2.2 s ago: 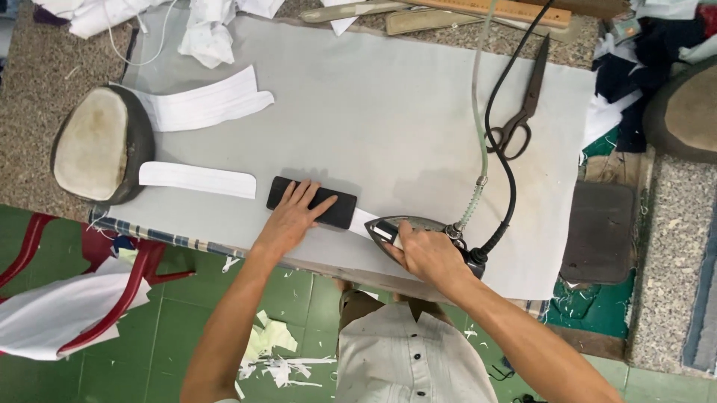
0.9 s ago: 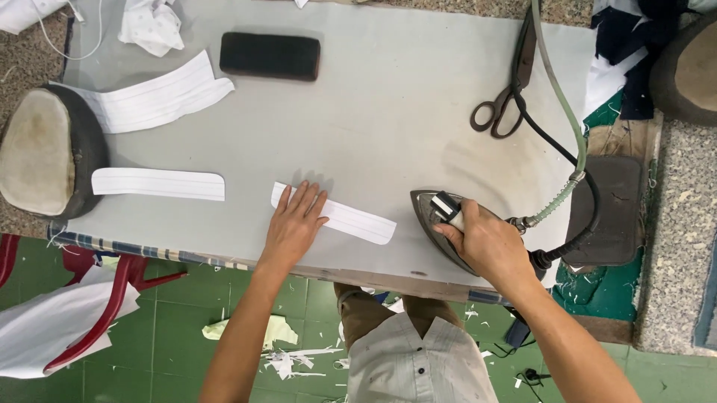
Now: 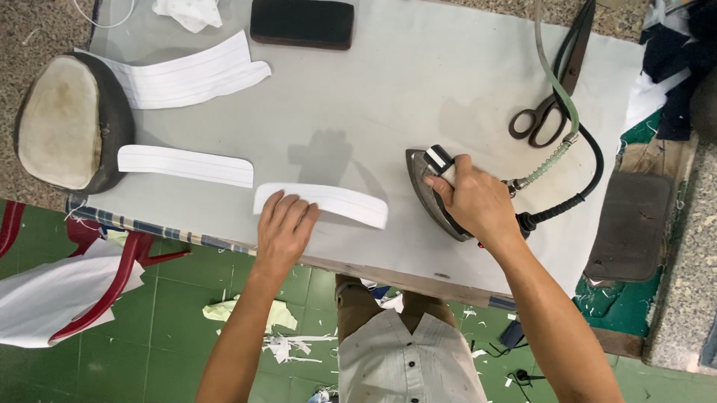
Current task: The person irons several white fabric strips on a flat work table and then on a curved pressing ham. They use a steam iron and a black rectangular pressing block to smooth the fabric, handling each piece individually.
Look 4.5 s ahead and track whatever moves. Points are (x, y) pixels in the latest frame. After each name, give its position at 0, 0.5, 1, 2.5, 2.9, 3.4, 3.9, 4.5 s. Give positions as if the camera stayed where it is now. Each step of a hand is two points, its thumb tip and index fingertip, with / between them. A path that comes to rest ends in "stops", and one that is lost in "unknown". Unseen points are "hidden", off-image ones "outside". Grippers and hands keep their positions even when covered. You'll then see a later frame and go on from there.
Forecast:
steam iron: (454, 196) (398, 207) (380, 208) (296, 181) (296, 181) hidden hidden hidden
short white fabric strip: (322, 204) (303, 213) (301, 212) (219, 172) (217, 194) (112, 342) (75, 302) (42, 246)
short white fabric strip: (185, 165) (185, 165) (185, 165) (185, 165) (186, 186) (63, 379) (26, 331) outside
left hand: (316, 210)/(315, 207) (360, 229)/(356, 201) (363, 227)/(358, 195) (163, 205)/(164, 185) (144, 225)/(191, 223) outside (46, 377)/(59, 370) (47, 298)/(74, 300)
right hand: (428, 181)/(459, 173) (404, 220)/(429, 205) (379, 229)/(407, 223) (239, 201)/(247, 171) (191, 230)/(203, 222) (81, 350)/(80, 334) outside outside

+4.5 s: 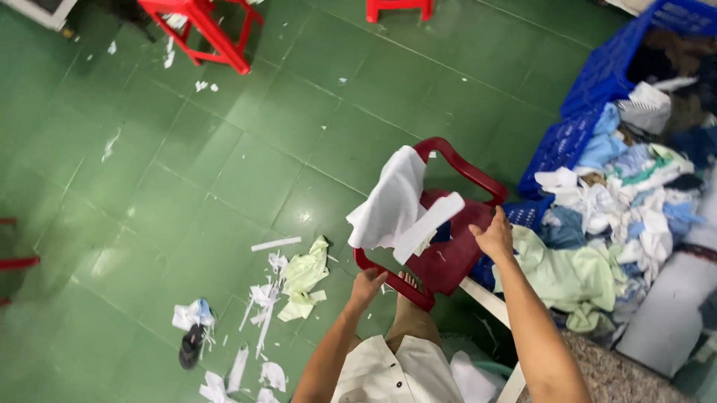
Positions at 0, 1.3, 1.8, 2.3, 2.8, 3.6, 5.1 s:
left hand: (390, 271)/(379, 268) outside outside outside outside outside outside
right hand: (472, 225)/(500, 207) outside outside outside outside outside outside

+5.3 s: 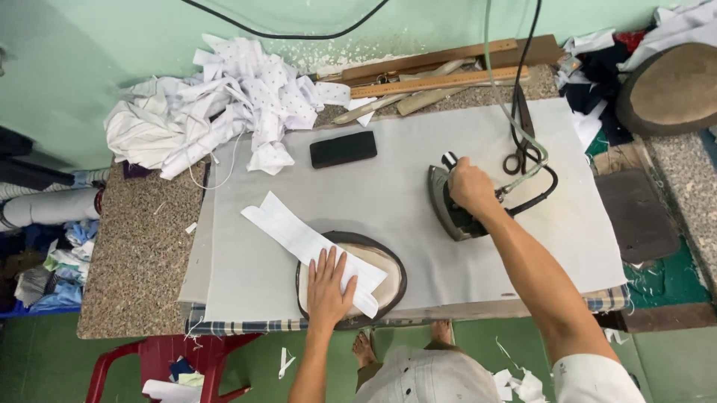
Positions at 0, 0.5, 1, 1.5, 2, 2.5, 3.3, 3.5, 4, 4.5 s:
steam iron: (462, 199) (424, 237) (515, 243) (518, 246) (436, 250) (350, 250) (366, 247) (392, 255) (421, 254) (414, 252)
long white fabric collar piece: (314, 249) (314, 251) (314, 251) (291, 262) (284, 261) (272, 259) (284, 261) (284, 260) stops
left hand: (356, 275)/(345, 253) (353, 277)/(345, 256) (355, 275)/(345, 254) (343, 273)/(324, 256) (351, 283)/(336, 261) (346, 284)/(293, 266) (339, 287)/(309, 272) (361, 290)/(349, 275) (374, 282)/(361, 263) (371, 278)/(360, 262)
right hand: (456, 182)/(463, 176) (420, 222)/(423, 206) (505, 225)/(526, 215) (534, 256)/(536, 228) (420, 255)/(423, 228) (319, 248)/(336, 236) (335, 238)/(354, 232) (366, 242)/(385, 234) (395, 252)/(409, 234) (386, 254)/(400, 235)

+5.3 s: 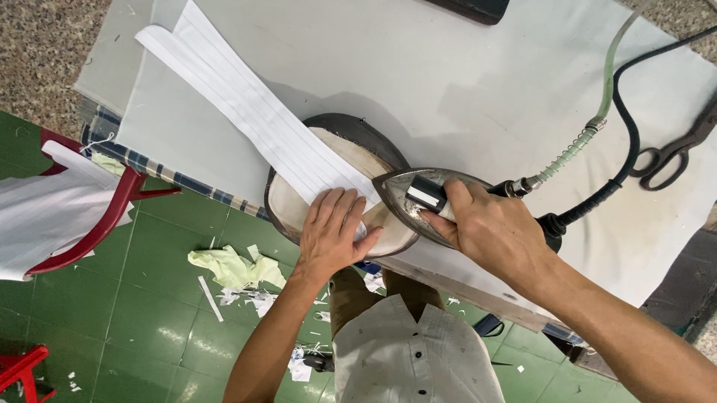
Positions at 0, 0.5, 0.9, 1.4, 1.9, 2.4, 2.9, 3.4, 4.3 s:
steam iron: (450, 209) (444, 209) (445, 228) (469, 254) (539, 243) (542, 249) (528, 264) (389, 219) (434, 256)
long white fabric collar piece: (260, 121) (265, 126) (269, 135) (276, 134) (280, 137) (284, 153) (273, 154) (258, 135) (281, 147)
left hand: (381, 227)/(365, 199) (359, 246)/(342, 204) (351, 240)/(336, 199) (365, 227)/(355, 199) (394, 220)/(392, 192) (366, 229)/(365, 197) (329, 232)/(308, 201) (350, 237)/(308, 182) (347, 227)/(311, 185)
right hand: (430, 215)/(451, 190) (419, 211)/(443, 187) (426, 217)/(450, 201) (454, 238)/(476, 221) (533, 228)/(560, 205) (527, 272)/(567, 241) (505, 247)/(533, 216) (354, 191)/(388, 178) (400, 216)/(428, 211)

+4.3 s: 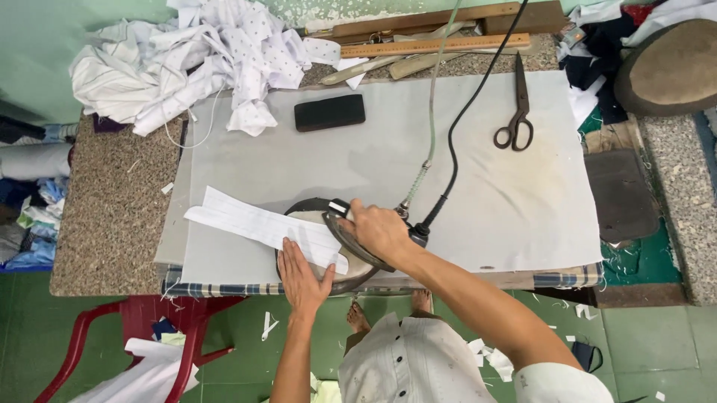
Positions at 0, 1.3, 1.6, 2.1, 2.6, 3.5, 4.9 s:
steam iron: (367, 235) (454, 220) (454, 220) (454, 220) (457, 219) (298, 226) (307, 226)
long white fabric collar piece: (269, 227) (269, 236) (269, 236) (269, 238) (264, 241) (255, 243) (254, 241)
oval pressing ham: (329, 245) (338, 253) stops
left hand: (333, 264)/(293, 241) (299, 268)/(284, 263) (298, 277)/(279, 263) (339, 277)/(325, 245) (334, 269)/(322, 241) (351, 290)/(339, 270) (358, 295)/(339, 280)
right hand: (342, 225)/(360, 217) (380, 251)/(394, 238) (395, 262)/(398, 242) (473, 261)/(482, 224) (484, 237)/(486, 217) (271, 231)/(282, 212) (281, 237)/(285, 222)

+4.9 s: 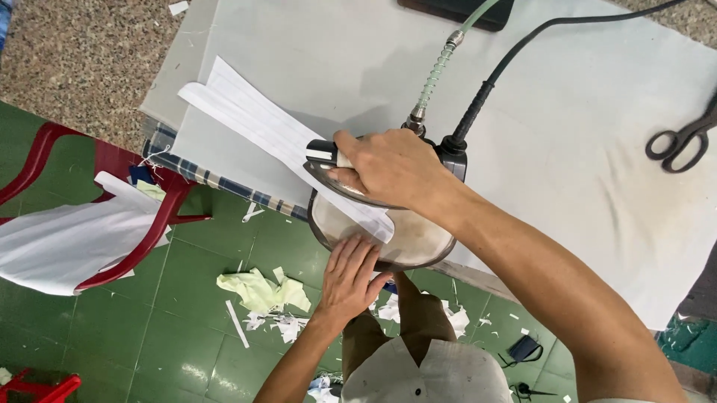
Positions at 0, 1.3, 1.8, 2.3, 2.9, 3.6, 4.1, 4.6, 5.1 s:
steam iron: (379, 174) (394, 196) (398, 204) (404, 216) (411, 220) (420, 219) (414, 213) (414, 201) (410, 208)
black rectangular pressing block: (459, 10) (459, 10) (459, 10) (459, 10) (459, 10) outside outside outside (437, 7)
left hand: (395, 274)/(380, 247) (386, 274)/(384, 232) (385, 272)/(383, 235) (409, 281)/(376, 247) (343, 224)/(324, 194) (440, 44)/outside (328, 139)/(311, 158) (259, 156)/(254, 165) (419, 68)/(435, 15)
right hand: (337, 174)/(347, 151) (362, 181)/(388, 170) (375, 185)/(404, 178) (385, 186)/(412, 191) (386, 185)/(414, 198) (406, 189)/(425, 209) (406, 185)/(430, 204) (412, 181)/(441, 192) (407, 190)/(429, 204)

